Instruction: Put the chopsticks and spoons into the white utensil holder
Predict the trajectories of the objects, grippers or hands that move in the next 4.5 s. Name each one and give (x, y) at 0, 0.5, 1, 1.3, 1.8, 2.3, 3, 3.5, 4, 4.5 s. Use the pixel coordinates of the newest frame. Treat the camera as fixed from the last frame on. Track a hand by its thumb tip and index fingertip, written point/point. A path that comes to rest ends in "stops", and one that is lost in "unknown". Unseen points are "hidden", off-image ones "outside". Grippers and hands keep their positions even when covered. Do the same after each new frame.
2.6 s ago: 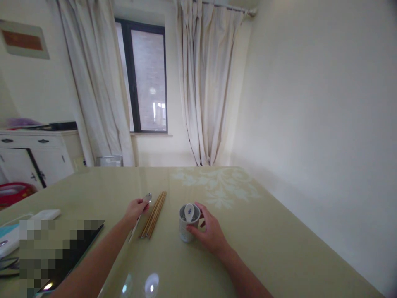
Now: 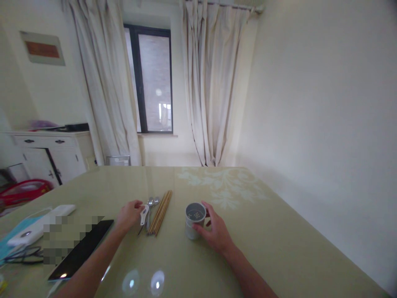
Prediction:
wooden chopstick: hidden hidden hidden hidden hidden hidden hidden (179, 200) (222, 195) (202, 197)
left hand: (143, 205)/(143, 206) (157, 195)/(162, 193) (199, 216)/(193, 204) (204, 226)/(199, 208) (205, 231)/(200, 213) (203, 239)/(201, 215) (164, 214)/(165, 217) (169, 211)/(172, 213) (183, 216)/(189, 211) (164, 215)/(163, 217)
right hand: (194, 225)/(200, 203) (193, 226)/(200, 203) (196, 227)/(199, 207) (198, 229)/(199, 208) (202, 236)/(200, 205) (197, 238)/(197, 213) (194, 243)/(196, 215) (203, 226)/(200, 208) (221, 189)/(216, 196) (197, 187)/(200, 195)

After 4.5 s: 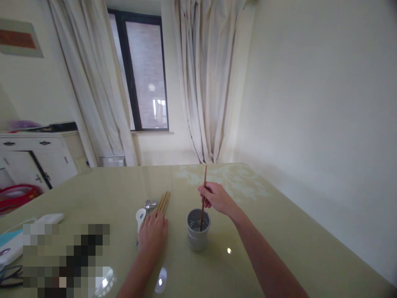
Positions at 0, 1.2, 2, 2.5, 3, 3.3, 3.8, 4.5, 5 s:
wooden chopstick: (203, 199) (197, 204) stops
wooden chopstick: hidden (200, 193) (201, 202) stops
wooden chopstick: hidden hidden hidden (168, 208) (194, 197) (215, 185) (205, 201) (201, 204) (201, 204)
wooden chopstick: hidden hidden hidden hidden hidden hidden hidden (171, 198) (212, 187)
left hand: (163, 219)/(162, 221) (179, 217)/(184, 212) (159, 219)/(158, 221) (160, 220)/(160, 226) (180, 220)/(181, 220) (164, 212)/(165, 213) (158, 219)/(157, 221) (163, 212)/(166, 218) (165, 212)/(167, 214)
right hand: (197, 188)/(201, 196) (199, 181)/(198, 193) (195, 197)/(199, 201) (195, 194)/(200, 202) (189, 189)/(188, 193) (212, 172)/(213, 178) (200, 191)/(203, 200) (203, 182)/(206, 190) (211, 173)/(212, 179)

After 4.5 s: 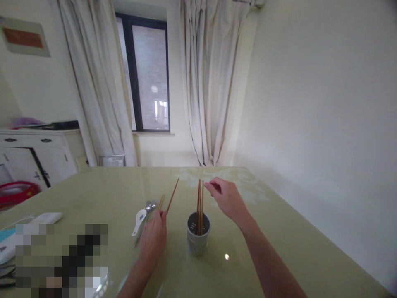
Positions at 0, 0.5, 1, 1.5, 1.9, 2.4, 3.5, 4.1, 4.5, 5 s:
wooden chopstick: (171, 199) (213, 189) (207, 202) (204, 205) (205, 206) (205, 206) hidden hidden hidden hidden
wooden chopstick: hidden hidden hidden (161, 210) (171, 193) (209, 191) (206, 207) hidden hidden hidden
wooden chopstick: hidden hidden hidden hidden (158, 205) (158, 205) (175, 195) (208, 189) (214, 197) (209, 207)
left hand: (163, 213)/(165, 219) (164, 213)/(166, 216) (153, 221)/(153, 220) (156, 222)/(154, 226) (164, 211)/(165, 215) (170, 215)/(173, 215) (165, 210)/(168, 209) (167, 212)/(171, 207) (144, 219)/(141, 220) (142, 218)/(140, 220)
right hand: (204, 184)/(207, 192) (213, 176)/(213, 182) (204, 187)/(206, 197) (200, 192)/(204, 202) (209, 183)/(210, 192) (219, 172)/(218, 179) (205, 192)/(210, 196) (222, 169)/(218, 176) (220, 175)/(220, 183) (209, 195)/(213, 206)

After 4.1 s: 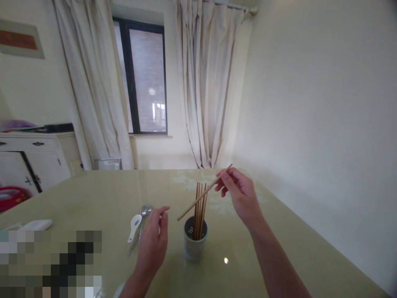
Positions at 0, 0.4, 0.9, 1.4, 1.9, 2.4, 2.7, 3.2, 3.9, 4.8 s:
white ceramic spoon: (135, 225) (135, 225) (138, 218) (136, 220) (182, 218) (191, 224) (207, 198) (194, 222) (192, 227) (191, 228)
metal spoon: hidden hidden hidden (143, 222) (143, 222) (143, 222) (143, 222) (143, 222) hidden (161, 197)
wooden chopstick: (205, 193) (211, 200) (206, 210) hidden hidden hidden hidden hidden hidden hidden
left hand: (163, 217)/(168, 211) (140, 224)/(137, 225) (138, 223)/(135, 225) (127, 223)/(130, 221) (179, 220)/(180, 217) (185, 226)/(188, 221) (183, 224)/(181, 212) (200, 237)/(191, 215) (161, 215)/(158, 218) (158, 211)/(157, 216)
right hand: (219, 172)/(215, 178) (217, 178)/(217, 185) (206, 198)/(211, 209) (205, 198)/(209, 209) (192, 206)/(193, 201) (193, 208)/(192, 214) (212, 186)/(209, 189) (193, 208)/(195, 214) (192, 218)/(194, 223) (192, 197)/(192, 192)

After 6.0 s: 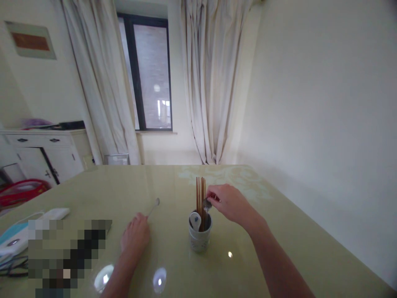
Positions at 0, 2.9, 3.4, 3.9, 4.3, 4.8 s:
white utensil holder: (200, 233) (199, 233) (199, 235) (199, 235) (205, 226) (238, 202)
metal spoon: (151, 210) (201, 206) (199, 207) (246, 182) stops
left hand: (143, 220)/(145, 223) (208, 248)/(194, 206) (196, 217)/(197, 210) (196, 223)/(196, 208) (195, 223)/(192, 209) (186, 212)/(188, 224)
right hand: (211, 198)/(209, 202) (205, 200)/(196, 201) (203, 195)/(198, 193) (213, 223)/(213, 207) (199, 236)/(204, 209) (234, 202)/(241, 195)

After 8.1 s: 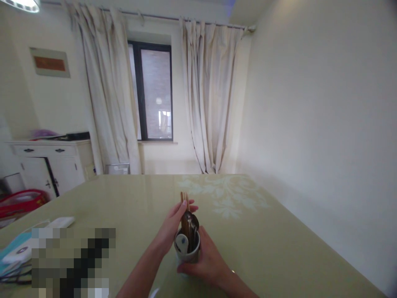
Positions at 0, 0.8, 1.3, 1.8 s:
white utensil holder: (187, 251) (187, 251) (188, 252) (193, 240)
bundle of wooden chopsticks: (185, 214) (149, 203) (155, 239) (159, 228)
left hand: (186, 201)/(192, 204) (141, 172)/(145, 182) (166, 209)/(164, 210) (188, 218)/(188, 215)
right hand: (178, 272)/(184, 228) (178, 274)/(185, 237) (178, 274)/(184, 236) (185, 255)/(192, 221)

